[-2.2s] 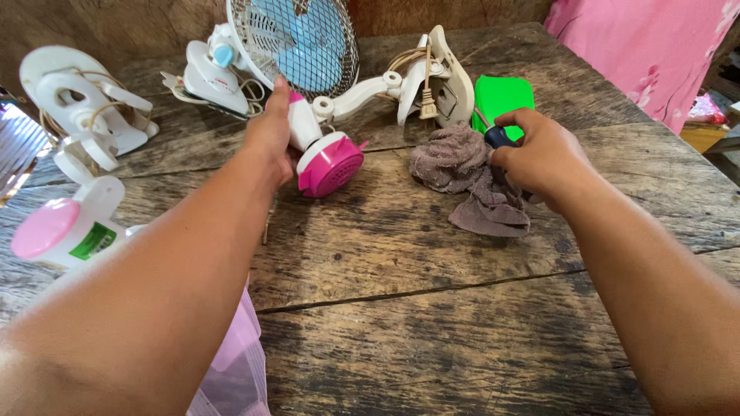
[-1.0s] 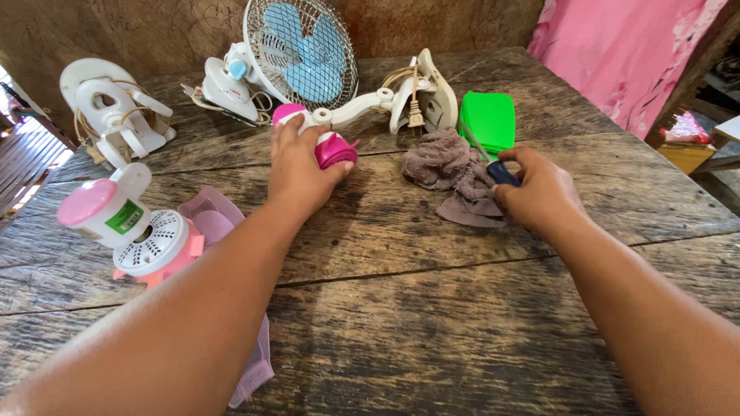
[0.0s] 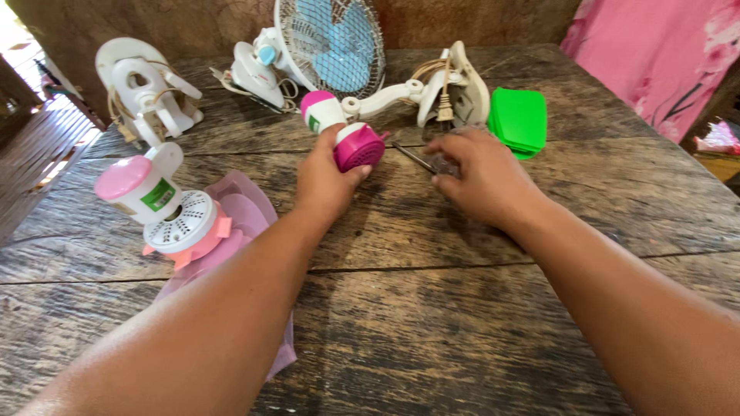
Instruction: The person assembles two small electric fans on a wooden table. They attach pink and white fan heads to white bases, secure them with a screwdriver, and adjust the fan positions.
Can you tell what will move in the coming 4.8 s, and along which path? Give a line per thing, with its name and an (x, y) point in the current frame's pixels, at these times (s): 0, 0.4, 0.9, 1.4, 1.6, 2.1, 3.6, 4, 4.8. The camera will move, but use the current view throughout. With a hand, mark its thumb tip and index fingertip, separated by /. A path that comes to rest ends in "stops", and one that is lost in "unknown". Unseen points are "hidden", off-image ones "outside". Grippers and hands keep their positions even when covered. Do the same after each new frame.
magenta and white clip fan: (384, 102) (391, 105) (389, 100) (399, 98) (399, 96) (398, 101) (375, 73) (375, 65) outside
blue-handled screwdriver: (430, 169) hidden hidden hidden hidden (463, 198) stops
left hand: (368, 170)/(342, 126) (375, 170)/(355, 129) (373, 168)/(351, 125) (362, 134)/(355, 139) (349, 114)/(323, 112) (350, 101)/(336, 101) (379, 94)/(345, 54) (368, 93)/(336, 48) outside
right hand: (432, 181)/(427, 149) (386, 170)/(374, 114) (394, 177)/(388, 115) (393, 148)/(399, 128) (396, 150)/(402, 130) (431, 120)/(439, 93) (386, 67)/(385, 46) (384, 77)/(378, 43) (373, 9)/outside

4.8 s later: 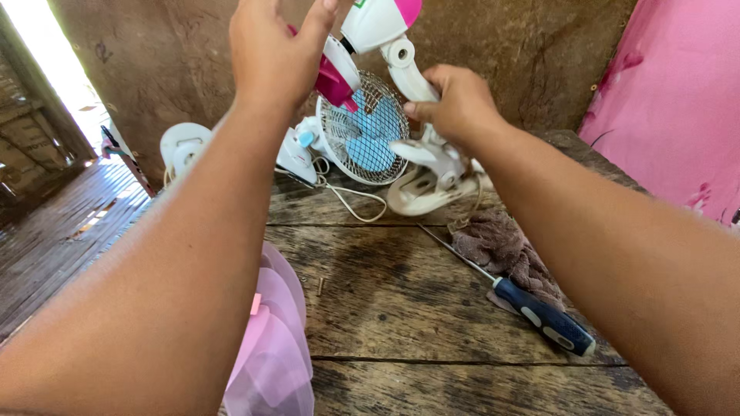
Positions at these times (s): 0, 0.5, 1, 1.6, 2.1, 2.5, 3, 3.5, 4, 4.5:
magenta and white clip fan: (407, 79) (385, 131) (372, 136) (364, 142) stops
left hand: (328, 10)/(294, 4) (353, 59)/(300, 10) (332, 104)/(288, 58) (313, 123)/(277, 92) (306, 134)/(274, 115) (308, 153)/(285, 142) (328, 151)/(281, 129) (335, 152)/(313, 142) (331, 150)/(311, 139) (347, 154)/(311, 131)
right hand: (410, 111)/(413, 98) (372, 157)/(374, 149) (347, 159)/(358, 135) (344, 155)/(346, 142) (345, 158)/(347, 144) (345, 157)/(344, 146) (345, 154)/(347, 134) (353, 167)/(351, 140) (354, 167)/(347, 138) (355, 170)/(347, 132)

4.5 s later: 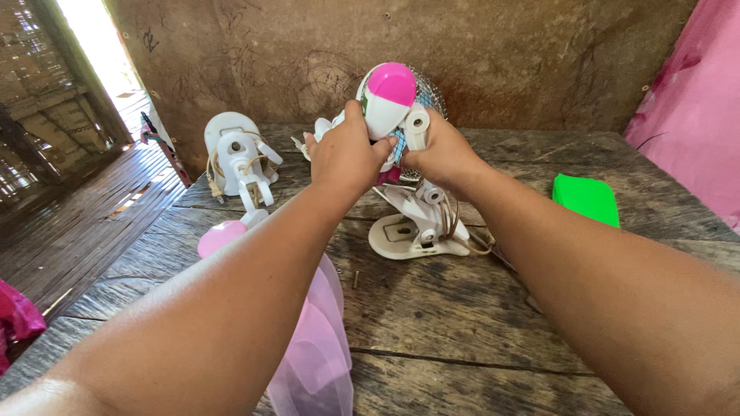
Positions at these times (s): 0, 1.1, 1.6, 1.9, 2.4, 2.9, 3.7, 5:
left hand: (394, 144)/(359, 120) (381, 128)/(359, 87) (362, 118)/(370, 80) (377, 82)/(390, 64) (395, 192)/(405, 165) (412, 199)/(386, 188) (383, 193)/(360, 163) (370, 53)/(343, 36)
right hand: (400, 161)/(394, 122) (396, 163)/(401, 140) (403, 172)/(406, 139) (404, 165)/(408, 134) (407, 158)/(400, 133) (388, 156)/(395, 144) (387, 150)/(395, 139) (385, 134)/(391, 124)

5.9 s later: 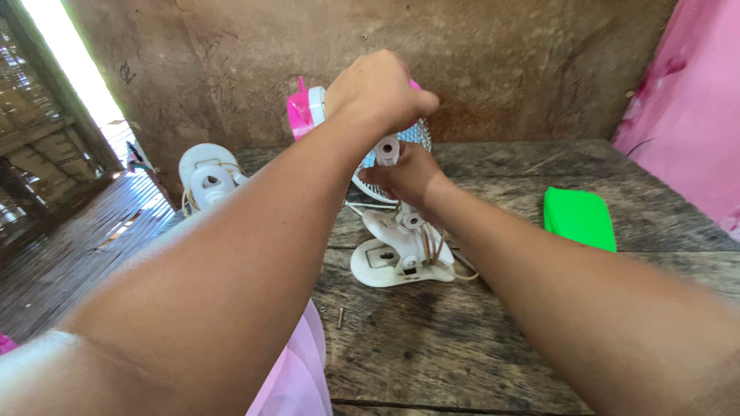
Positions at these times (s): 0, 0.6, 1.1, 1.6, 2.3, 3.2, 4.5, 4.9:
magenta and white clip fan: (387, 159) (383, 159) (385, 155) (388, 151) (380, 158) (415, 167) (427, 179) (433, 176)
left hand: (423, 108)/(399, 102) (402, 92)/(384, 97) (396, 95)/(383, 87) (419, 103)/(407, 91) (343, 74)/(321, 54) (389, 192)/(353, 119) (430, 239)/(418, 230) (439, 242)/(423, 234)
right hand: (359, 177)/(372, 170) (359, 180)/(369, 170) (364, 172)/(372, 156) (373, 165)/(382, 143) (370, 173)/(386, 58) (411, 143)/(434, 63) (428, 144)/(411, 156) (431, 143)/(423, 156)

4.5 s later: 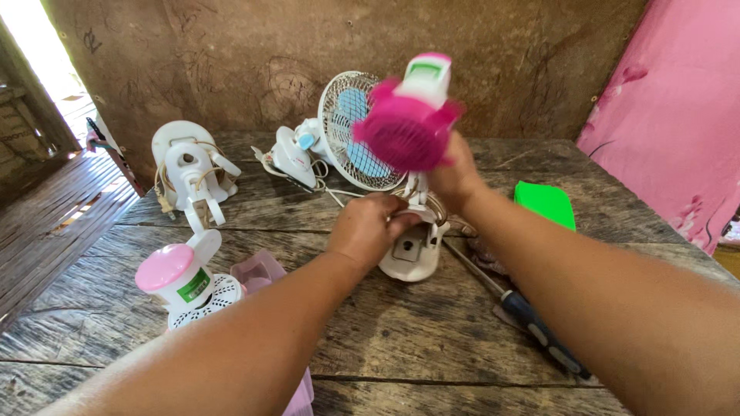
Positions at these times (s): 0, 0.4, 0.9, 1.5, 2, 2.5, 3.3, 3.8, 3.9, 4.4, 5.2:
magenta and white clip fan: (416, 162) (422, 159) (415, 157) (415, 152) (422, 153) (419, 153) (419, 154) (414, 147) stops
left hand: (418, 221)/(405, 212) (427, 224)/(410, 216) (435, 226)/(414, 219) (406, 182)/(399, 181) (439, 42)/(420, 50) (439, 25)/(417, 65) (371, 68)/(378, 67) (427, 157)/(417, 125) (426, 156)/(415, 123) (431, 155)/(418, 128) (422, 157)/(402, 133)
right hand: (419, 126)/(401, 138) (421, 126)/(412, 139) (415, 123)/(404, 138) (411, 130)/(424, 120) (512, 59)/(482, 54) (470, 50)/(453, 62) (505, 59)/(477, 48) (464, 54)/(438, 43) (426, 109)/(430, 50) (420, 107)/(430, 43) (453, 54)/(445, 60)

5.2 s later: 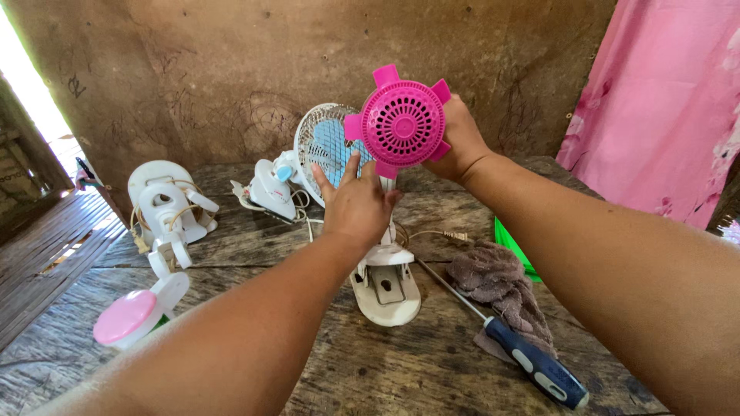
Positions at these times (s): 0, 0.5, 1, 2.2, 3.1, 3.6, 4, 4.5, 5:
magenta and white clip fan: (390, 183) (390, 190) (382, 198) (382, 199) (400, 175) (403, 176) (402, 173) (431, 164) (429, 163)
caged fan with blue blades: (324, 156) (324, 156) (324, 156) (324, 156) (324, 156) (342, 176) (338, 174) (321, 191) (323, 196)
left hand: (396, 193)/(375, 169) (351, 148)/(340, 119) (389, 132)/(363, 95) (413, 263)/(364, 215) (414, 217)/(385, 188) (362, 181)/(295, 168) (354, 167)/(291, 158) (301, 191)/(275, 163) (320, 189)/(254, 183)
right hand: (417, 92)/(410, 97) (410, 147)/(429, 65) (412, 170)/(419, 63) (416, 290)/(409, 240) (421, 230)/(410, 221) (388, 240)/(392, 195) (383, 236)/(384, 220) (414, 225)/(415, 211) (411, 223)/(413, 209)

